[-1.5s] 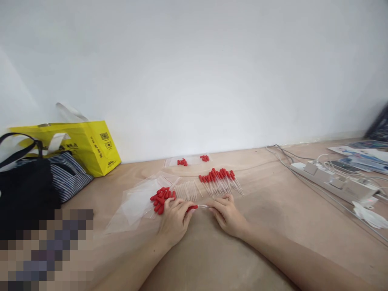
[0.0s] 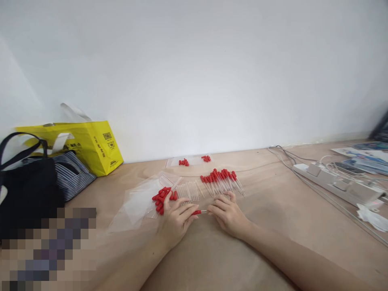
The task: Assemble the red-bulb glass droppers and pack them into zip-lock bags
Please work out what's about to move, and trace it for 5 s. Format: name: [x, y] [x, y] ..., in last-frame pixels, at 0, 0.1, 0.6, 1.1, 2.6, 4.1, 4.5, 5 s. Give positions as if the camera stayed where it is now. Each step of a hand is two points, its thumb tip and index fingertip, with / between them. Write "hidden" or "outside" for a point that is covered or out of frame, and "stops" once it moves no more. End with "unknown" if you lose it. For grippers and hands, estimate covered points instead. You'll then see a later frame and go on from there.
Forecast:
left hand: [199, 214]/[201, 209] [199, 213]/[201, 210] [201, 218]/[203, 221] [196, 212]/[197, 214] [168, 187]/[168, 189] [193, 212]/[196, 215] [195, 215]/[197, 219] [195, 217]/[199, 222]
right hand: [211, 211]/[208, 211] [212, 211]/[208, 211] [217, 216]/[207, 217] [213, 211]/[207, 211] [204, 184]/[204, 185] [209, 214]/[206, 216] [213, 215]/[208, 220] [215, 215]/[210, 220]

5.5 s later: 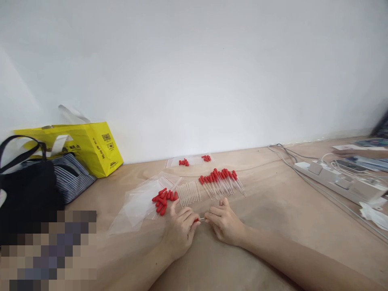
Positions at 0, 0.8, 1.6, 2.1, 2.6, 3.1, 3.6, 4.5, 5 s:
red rubber bulb: [196, 220] [198, 219] [195, 214] [205, 181] hidden hidden hidden hidden hidden
glass dropper tube: [204, 219] [205, 218] [206, 214] [210, 186] hidden hidden hidden hidden hidden
glass dropper tube: hidden hidden hidden hidden hidden hidden [209, 202] [204, 212] [205, 218]
left hand: [198, 220]/[200, 226] [199, 218]/[200, 221] [196, 214]/[197, 210] [180, 205]/[180, 196] [159, 192]/[162, 192] [163, 188]/[160, 193] [190, 215]/[196, 209] [196, 214]/[198, 216] [198, 219]/[200, 223]
right hand: [210, 218]/[207, 223] [210, 217]/[208, 220] [210, 216]/[208, 217] [209, 184]/[210, 183] [201, 189]/[203, 190] [199, 188]/[200, 190] [220, 203]/[212, 203] [213, 215]/[206, 215] [217, 217]/[209, 221]

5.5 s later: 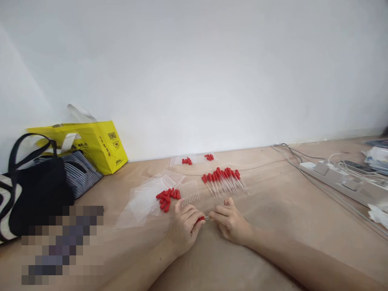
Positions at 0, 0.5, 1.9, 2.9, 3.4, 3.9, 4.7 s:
red rubber bulb: [201, 218] [197, 214] [210, 178] hidden hidden hidden hidden
glass dropper tube: [208, 217] [208, 213] [214, 186] hidden hidden hidden hidden
pile of red rubber bulbs: [168, 198] [168, 198] [169, 196] [182, 192] [183, 191] [180, 193] [180, 193]
left hand: [203, 217]/[204, 222] [201, 214]/[199, 218] [165, 196]/[167, 191] [182, 194]/[183, 187] [195, 192]/[200, 192] [191, 214]/[193, 213] [193, 210]/[195, 211]
right hand: [217, 217]/[210, 220] [214, 214]/[209, 213] [217, 185]/[218, 187] [209, 190]/[208, 191] [208, 188]/[210, 189] [219, 203]/[220, 202] [218, 204]/[219, 207]

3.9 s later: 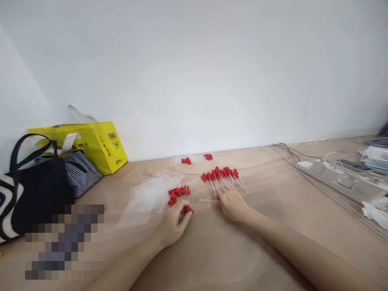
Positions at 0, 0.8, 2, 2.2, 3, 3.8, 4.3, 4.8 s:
red rubber bulb: [189, 209] [192, 207] [196, 212] [197, 212] [198, 213] [196, 197] [204, 177] hidden
glass dropper tube: [211, 200] [210, 204] [206, 210] [207, 210] [207, 212] [207, 201] [207, 184] hidden
left hand: [190, 212]/[192, 211] [192, 209]/[193, 210] [199, 211]/[199, 214] [199, 213]/[201, 216] [202, 213]/[203, 217] [189, 205]/[190, 196] [180, 199]/[180, 194] [189, 190]/[187, 192]
right hand: [218, 201]/[219, 201] [216, 203]/[218, 206] [213, 210]/[207, 213] [212, 211]/[207, 213] [211, 211]/[209, 216] [212, 203]/[212, 207] [207, 184]/[208, 183] [203, 187]/[205, 188]

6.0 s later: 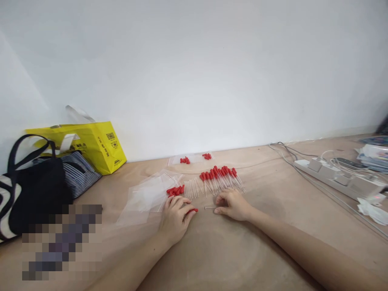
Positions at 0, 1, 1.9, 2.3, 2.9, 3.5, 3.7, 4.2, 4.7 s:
red rubber bulb: [193, 210] [193, 207] [197, 215] [195, 211] [197, 215] [194, 206] [203, 178] [203, 178] hidden
glass dropper tube: [212, 208] [203, 207] [203, 215] [204, 210] [205, 215] [204, 208] [210, 184] [208, 183] hidden
left hand: [194, 209]/[196, 210] [194, 206]/[197, 209] [199, 213]/[201, 219] [196, 210]/[196, 211] [200, 214]/[202, 217] [195, 210]/[196, 202] [184, 204]/[184, 192] [179, 203]/[178, 196] [182, 191]/[180, 191]
right hand: [216, 211]/[219, 206] [209, 209]/[204, 209] [209, 213]/[205, 215] [210, 209]/[208, 209] [210, 213]/[211, 215] [210, 209]/[209, 210] [212, 189]/[210, 187] [208, 183]/[208, 183] [201, 185]/[202, 187]

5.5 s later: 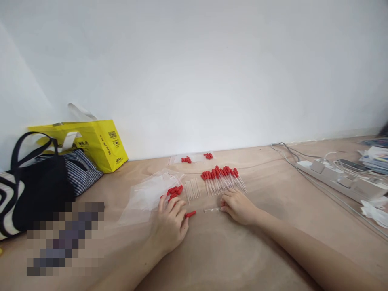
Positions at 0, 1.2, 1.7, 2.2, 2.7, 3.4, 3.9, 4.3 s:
red rubber bulb: [190, 214] [197, 207] [197, 209] [199, 214] [199, 214] [195, 210] [197, 180] [202, 178]
glass dropper tube: [213, 209] [207, 206] [205, 210] [206, 214] [205, 214] [206, 209] [204, 186] [205, 186]
left hand: [187, 215]/[189, 217] [195, 207]/[201, 206] [198, 208]/[201, 212] [199, 213]/[202, 218] [201, 213]/[203, 219] [198, 210]/[200, 211] [183, 203]/[178, 193] [176, 201]/[171, 202]
right hand: [223, 207]/[225, 209] [213, 209]/[208, 209] [213, 212]/[205, 211] [218, 213]/[208, 213] [214, 214]/[206, 217] [214, 209]/[211, 209] [207, 189]/[208, 195] [204, 188]/[205, 189]

